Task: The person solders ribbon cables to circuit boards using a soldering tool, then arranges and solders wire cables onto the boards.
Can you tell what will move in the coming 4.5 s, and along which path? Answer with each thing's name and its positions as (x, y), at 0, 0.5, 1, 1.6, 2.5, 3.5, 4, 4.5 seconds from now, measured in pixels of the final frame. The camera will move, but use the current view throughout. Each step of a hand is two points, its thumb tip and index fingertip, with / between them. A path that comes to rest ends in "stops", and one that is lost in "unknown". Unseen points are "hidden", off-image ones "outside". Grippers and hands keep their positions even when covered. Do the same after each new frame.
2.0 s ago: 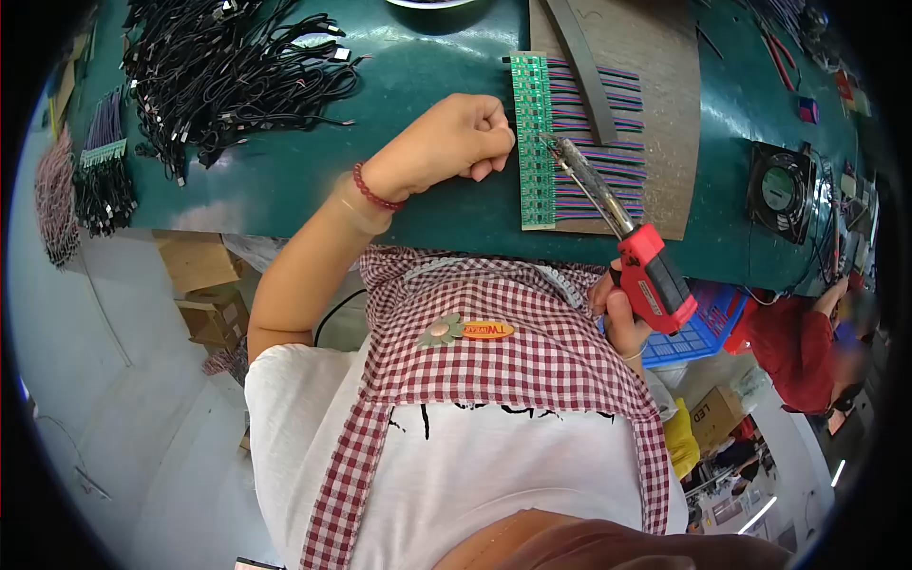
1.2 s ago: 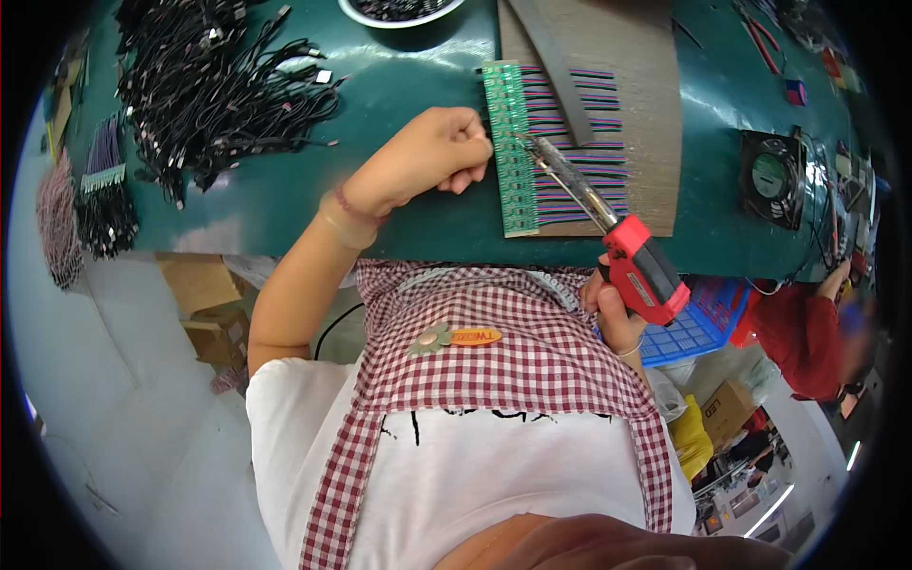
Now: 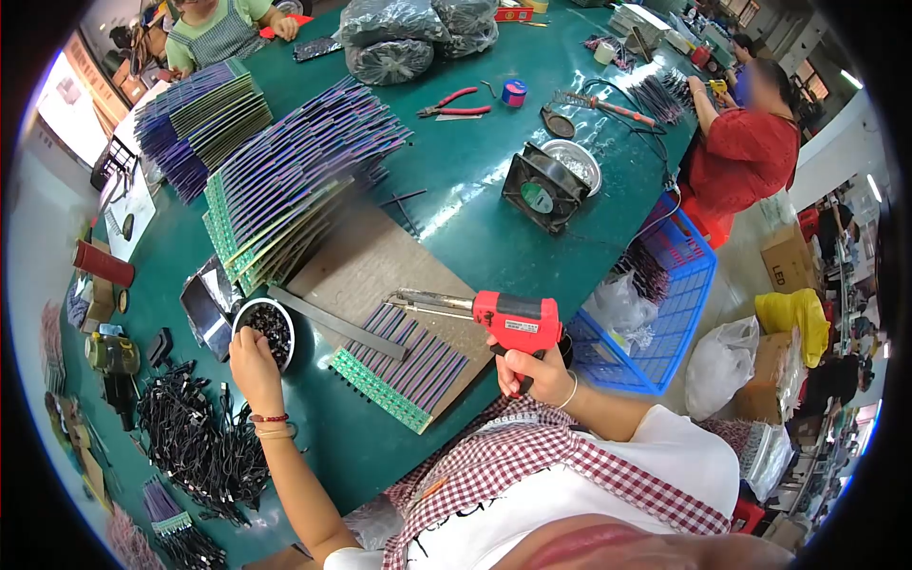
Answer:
red soldering gun: (507, 318) (432, 349) (413, 378) (473, 340) hidden (504, 373) (504, 374) (497, 374)
left hand: (260, 339)/(257, 343) (404, 410)/(403, 408) (425, 434)/(423, 431) (366, 410)/(370, 414) (375, 404)/(375, 412) stops
right hand: (508, 355)/(492, 341) (436, 409)/(434, 397) (428, 427)/(422, 391) (478, 385)/(467, 358) unknown

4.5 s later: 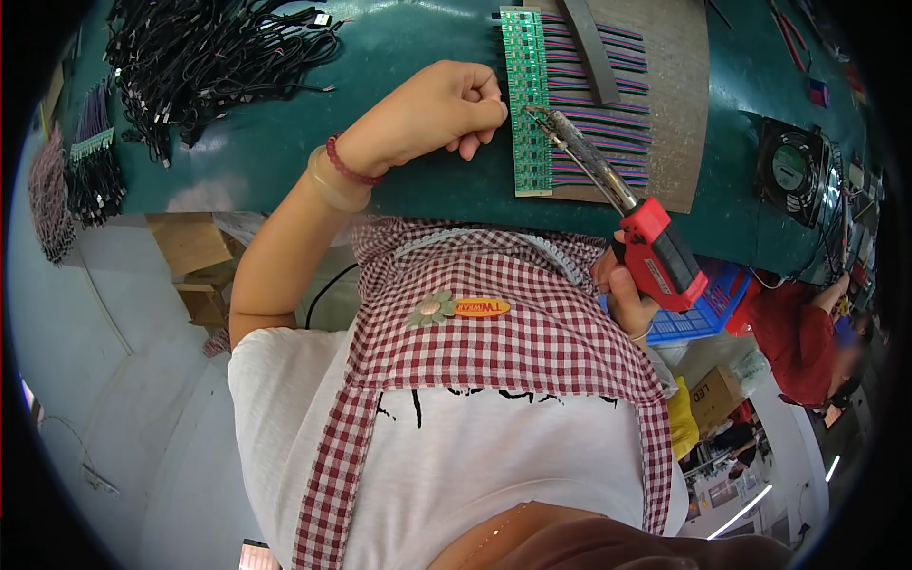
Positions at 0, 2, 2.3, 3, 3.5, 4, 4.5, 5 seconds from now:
red soldering gun: (650, 235) (690, 193) (680, 210) (645, 231) (643, 236) (650, 238) (681, 236) (704, 230)
left hand: (507, 109)/(491, 119) (498, 111)/(502, 104) (465, 107)/(465, 100) (499, 110)/(488, 120) (504, 110)/(488, 118) unknown
right hand: (610, 270)/(620, 226) (663, 234)/(650, 192) (654, 250)/(641, 207) (608, 271)/(612, 226) (605, 273)/(608, 233) (613, 274)/(618, 232) (647, 272)/(643, 226) (666, 266)/(664, 216)

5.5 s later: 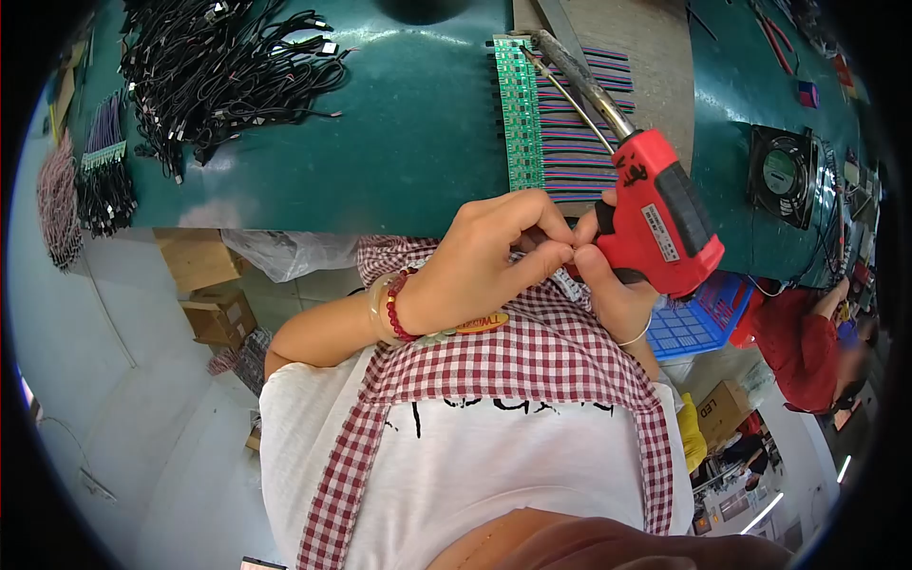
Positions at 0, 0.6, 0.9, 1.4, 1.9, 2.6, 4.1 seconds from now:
red soldering gun: (648, 185) (602, 180) (662, 233) (637, 254) (632, 253) (634, 257) (715, 248)
left hand: (562, 254)/(560, 240) (523, 229)/(523, 226) (501, 152)/(491, 162) (506, 148)/(491, 156) unknown
right hand: (575, 254)/(606, 188) (551, 238)/(561, 223) (630, 279)/(630, 226) (604, 294)/(611, 252) (601, 292)/(605, 256) (599, 293)/(604, 260) (691, 276)/(681, 233)

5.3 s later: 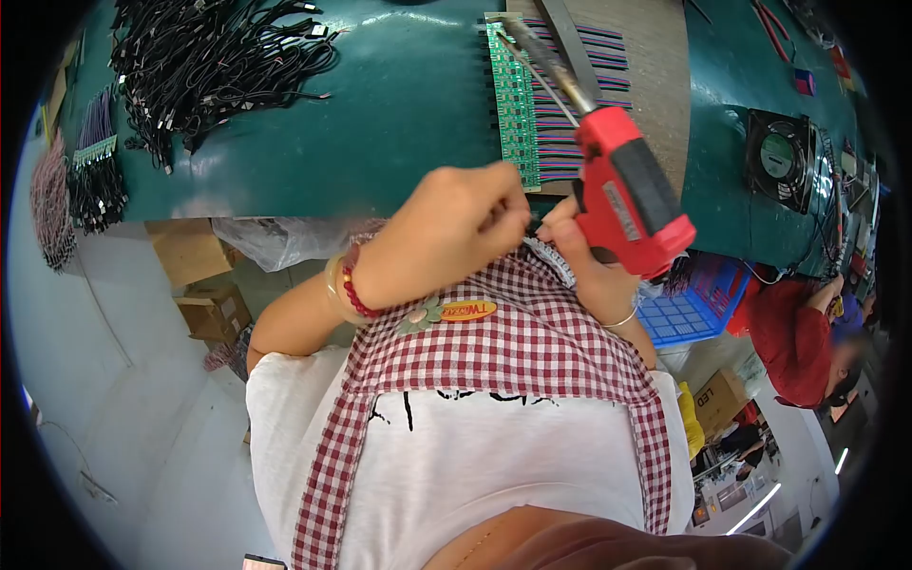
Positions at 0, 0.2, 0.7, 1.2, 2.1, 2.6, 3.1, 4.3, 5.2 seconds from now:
red soldering gun: (617, 162) (666, 189) (642, 243) (633, 242) (631, 246) (639, 251) (631, 246) (701, 246) (811, 278)
left hand: (517, 212)/(509, 207) (491, 145)/(484, 155) (494, 138)/(481, 150) (497, 139)/(483, 149) (496, 140)/(481, 148) (493, 140)/(478, 148) (496, 140)/(481, 148) (497, 138)/(482, 149) outside
right hand: (554, 226)/(562, 198) (620, 243)/(625, 188) (611, 287)/(616, 237) (598, 285)/(606, 245) (592, 286)/(596, 261) (599, 290)/(608, 246) (594, 287)/(604, 244) (670, 281)/(665, 234) (801, 270)/(798, 259)

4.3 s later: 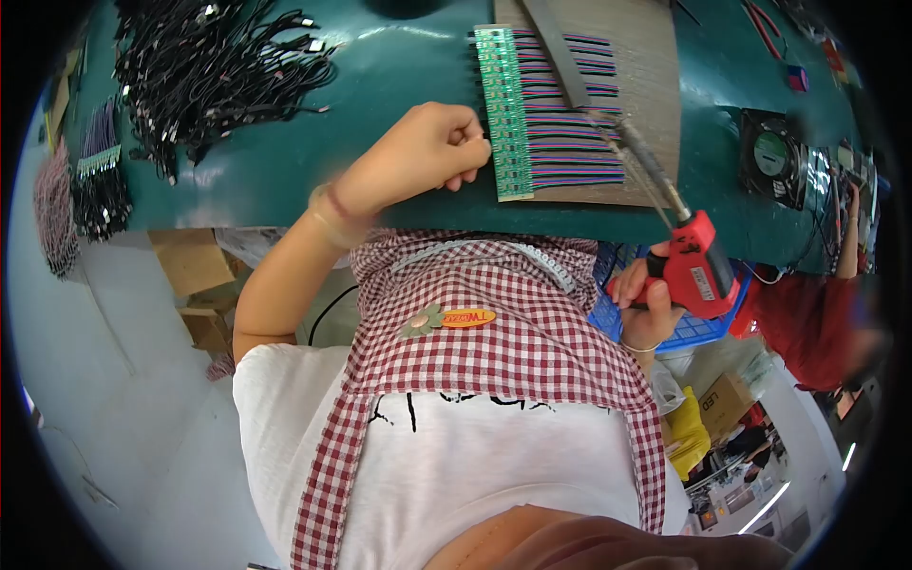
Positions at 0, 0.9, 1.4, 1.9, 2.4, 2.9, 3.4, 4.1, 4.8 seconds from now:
red soldering gun: (694, 249) (811, 276) (809, 314) (816, 332) (731, 257) (684, 219) (622, 184) (765, 255) (760, 240)
thin solder wire: hidden hidden hidden hidden hidden hidden hidden (707, 306) (588, 193)
left hand: (488, 149)/(474, 160) outside outside outside (623, 265)/(627, 258) (603, 251)/(604, 242) (547, 231)/(539, 225) (672, 359)/(690, 362) (652, 364)/(661, 355)
right hand: (663, 285)/(659, 239) (799, 269)/(797, 258) (801, 301)/(803, 289) (804, 324)/(812, 300) (662, 313)/(671, 287) (626, 271)/(633, 254) (579, 255)/(597, 214) (691, 298)/(743, 288) (588, 323)/(595, 321)

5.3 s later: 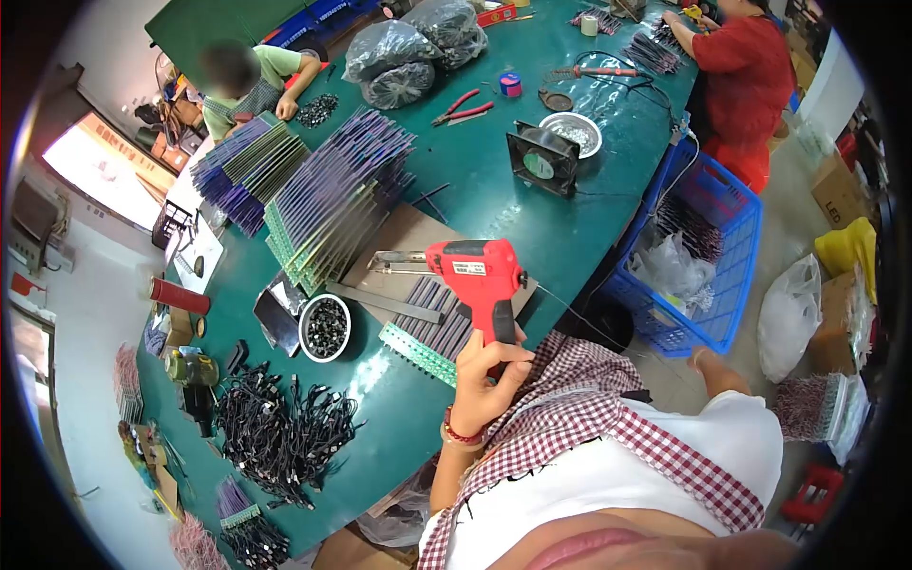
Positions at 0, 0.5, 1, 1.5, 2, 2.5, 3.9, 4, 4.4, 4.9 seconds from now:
red soldering gun: (473, 271) (484, 257) (531, 253) (522, 254) (552, 265) (531, 280) (517, 283) (517, 283) stops
thin solder wire: (577, 313) (608, 323) (607, 298) (622, 318) (631, 331) hidden hidden hidden hidden hidden
left hand: (533, 363)/(527, 354) (542, 358)/(537, 350) (565, 357)/(565, 349) (565, 345)/(565, 338) (579, 359)/(578, 353) (564, 369)/(563, 364) (553, 366)/(553, 355) stops
right hand: (691, 367)/(694, 361) (795, 223)/(799, 223) (722, 370)/(732, 345) (624, 316)/(627, 282) (696, 416)/(697, 412) (668, 410)/(673, 409) (646, 377)/(654, 390) (642, 377)/(651, 389) (648, 380)/(657, 390) (648, 388)/(660, 394)

